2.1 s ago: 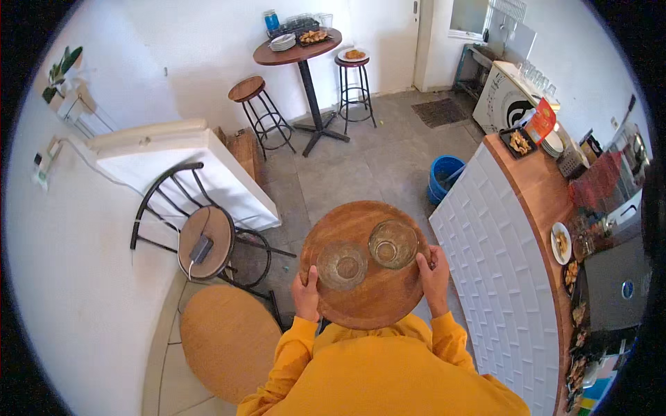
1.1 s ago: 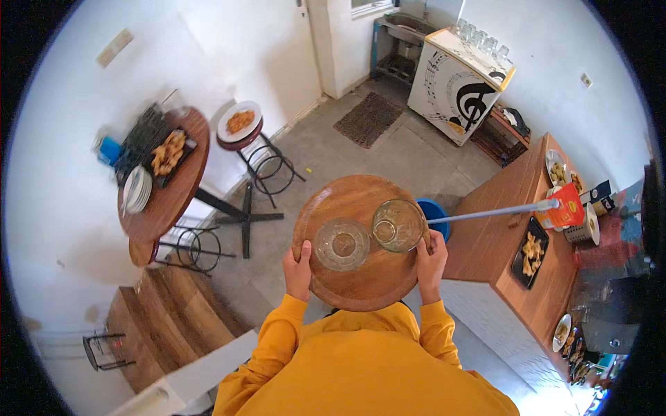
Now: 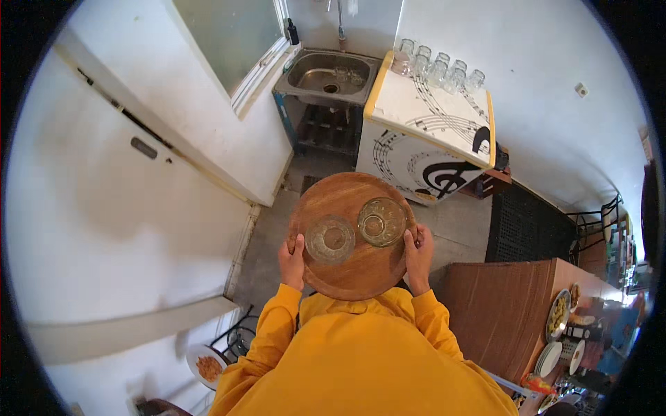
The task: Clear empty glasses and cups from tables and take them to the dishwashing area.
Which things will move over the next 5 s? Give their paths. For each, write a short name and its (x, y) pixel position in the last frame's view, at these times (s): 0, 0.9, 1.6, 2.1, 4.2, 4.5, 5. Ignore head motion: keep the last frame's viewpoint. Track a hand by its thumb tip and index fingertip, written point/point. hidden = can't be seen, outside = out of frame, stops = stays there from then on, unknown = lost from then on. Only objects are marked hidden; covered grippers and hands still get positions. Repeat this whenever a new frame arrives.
round wooden tray: (352, 236) (318, 117) (320, 118) (321, 125) (321, 114) (322, 115) (323, 120)
clear glass mug: (382, 222) (327, 109) (338, 113) (339, 119) (331, 76) (331, 71) (331, 71)
clear ribbed glass mug: (330, 239) (300, 118) (312, 118) (313, 126) (315, 113) (317, 114) (303, 86)
left hand: (298, 235)/(298, 234) (283, 125)/(282, 133) (291, 118)/(291, 130) (293, 123)/(292, 137) (293, 113)/(294, 127) (294, 115)/(295, 128) (294, 120)/(295, 134)
right hand: (407, 231)/(410, 227) (350, 104)/(355, 102) (350, 112)/(353, 109) (352, 103)/(353, 94) (332, 83)/(332, 68) (323, 74)/(326, 62) (305, 103)/(300, 89)

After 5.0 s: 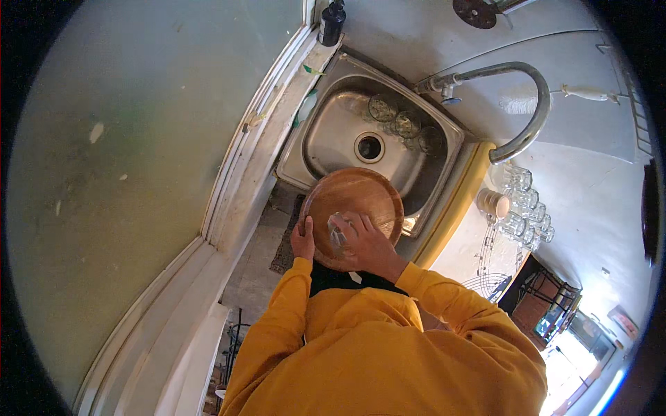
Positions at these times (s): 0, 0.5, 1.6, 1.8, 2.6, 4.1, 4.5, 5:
round wooden tray: (353, 218) (349, 219) (341, 225) (341, 224) (417, 323) outside outside outside
clear ribbed glass mug: (344, 233) (358, 107) (348, 97) (357, 94) hidden hidden hidden hidden
left hand: (310, 216)/(306, 219) (306, 218)/(303, 219) (290, 230)/(288, 230) (285, 222)/(282, 226) (422, 303)/(424, 281) outside/(393, 410) outside outside
right hand: (342, 256)/(336, 220) (354, 124)/(363, 89) (345, 110)/(357, 80) (361, 121)/(371, 109) (419, 348)/(428, 343) outside outside outside

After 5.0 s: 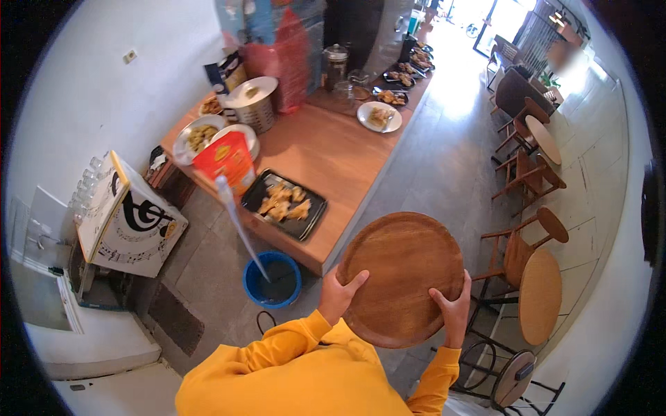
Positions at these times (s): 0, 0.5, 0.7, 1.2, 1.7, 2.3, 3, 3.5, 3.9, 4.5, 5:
round wooden tray: (401, 279) (459, 196) (466, 169) (478, 123) (480, 89) (477, 69) (478, 49) (468, 41) (450, 34) (428, 39) (426, 43)
left hand: (366, 272)/(360, 263) (438, 186)/(428, 186) (449, 161)/(439, 162) (466, 118)/(455, 120) (470, 83)/(462, 85) (469, 65)/(463, 67) (473, 42)/(470, 43) (463, 36)/(462, 38) (446, 30)/(446, 34) (424, 36)/(422, 41) (422, 40)/(421, 44)
right hand: (432, 288)/(461, 266) (486, 196)/(495, 190) (491, 168)/(495, 164) (498, 120)/(496, 118) (496, 91)/(495, 90) (486, 70)/(487, 69) (486, 52)/(487, 53) (475, 44)/(474, 45) (457, 35)/(455, 37) (438, 35)/(436, 32) (432, 38)/(431, 33)

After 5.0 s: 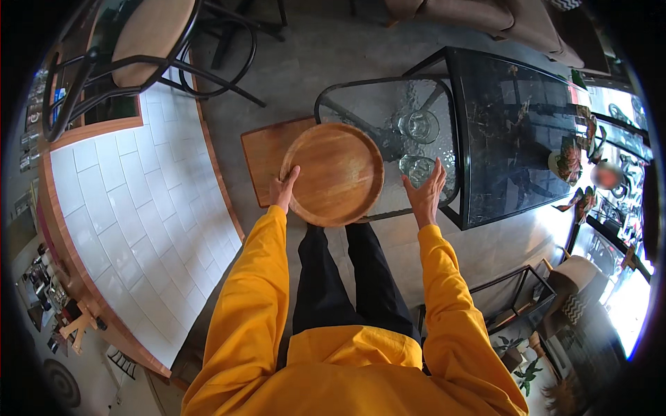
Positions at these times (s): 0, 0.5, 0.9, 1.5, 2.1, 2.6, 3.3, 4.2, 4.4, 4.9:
round wooden tray: (332, 175) (335, 169) (339, 168) (338, 169) (339, 168) (340, 168) (339, 169) (335, 181) (330, 203) (268, 305)
clear glass mug: (418, 172) (408, 177) (332, 179) (322, 184) (326, 182) (326, 182) (326, 184) (321, 200) (314, 227) (254, 326)
clear glass mug: (419, 126) (419, 126) (419, 126) (419, 126) (407, 134) (360, 174) (357, 174) (365, 188) (367, 207) (301, 299)
left hand: (300, 167)/(296, 168) (301, 163)/(297, 164) (306, 161)/(301, 163) (305, 162)/(301, 161) (305, 163)/(301, 164) (305, 162)/(301, 162) (306, 163)/(300, 165) (297, 179)/(293, 176) (282, 206)/(282, 205) (224, 322)/(233, 306)
right hand: (406, 178)/(441, 158) (400, 187)/(429, 163) (332, 195)/(343, 158) (320, 193)/(328, 152) (407, 147)/(419, 115) (363, 189)/(357, 154) (364, 190)/(364, 151) (388, 165)/(392, 159) (389, 178)/(392, 171) (320, 266)/(321, 252)

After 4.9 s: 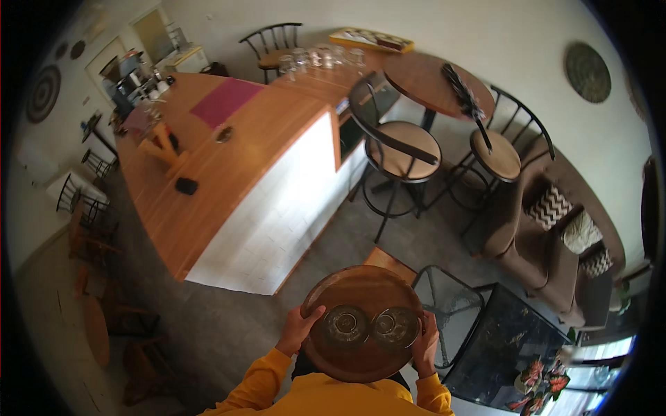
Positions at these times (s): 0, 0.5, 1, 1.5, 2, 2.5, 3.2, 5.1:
round wooden tray: (363, 322) (237, 320) (163, 287) (122, 239) (105, 212) (96, 192) (91, 169) (118, 104)
clear glass mug: (344, 326) (231, 316) (154, 286) (116, 240) (103, 212) (94, 193) (90, 171) (117, 104)
clear glass mug: (395, 328) (261, 320) (164, 269) (122, 218) (105, 194) (96, 177) (92, 157) (119, 98)
left hand: (322, 308)/(321, 308) (200, 308)/(207, 302) (137, 287)/(145, 285) (104, 244)/(112, 246) (93, 217)/(97, 219) (86, 196)/(89, 200) (83, 175)/(85, 177) (115, 104)/(116, 105)
right hand: (418, 318)/(421, 313) (296, 310)/(299, 304) (192, 261)/(198, 256) (141, 210)/(144, 206) (118, 189)/(121, 187) (108, 172)/(109, 171) (100, 153)/(102, 153) (124, 98)/(126, 98)

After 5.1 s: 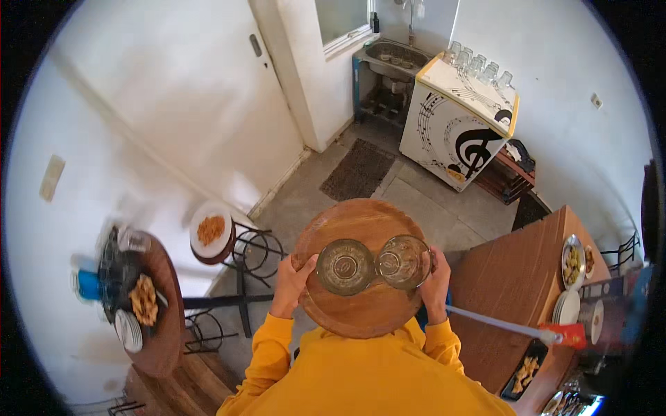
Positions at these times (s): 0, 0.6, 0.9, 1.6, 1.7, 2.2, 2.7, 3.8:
round wooden tray: (361, 268) (374, 109) (377, 82) (382, 76) (384, 78) (385, 81) stops
clear glass mug: (347, 266) (367, 107) (371, 81) (375, 78) (378, 80) stops
clear glass mug: (404, 262) (404, 108) (402, 83) (397, 77) (399, 79) (400, 81) (400, 83) (394, 64)
left hand: (316, 257)/(313, 253) (348, 95)/(345, 102) (356, 70)/(353, 76) (365, 70)/(361, 77) (366, 73)/(362, 80) stops
right hand: (425, 255)/(427, 248) (421, 109)/(422, 109) (416, 84)/(418, 85) (407, 74)/(410, 75) (407, 75)/(410, 76) (407, 80)/(409, 81) (406, 81)/(409, 82) (393, 69)/(395, 59)

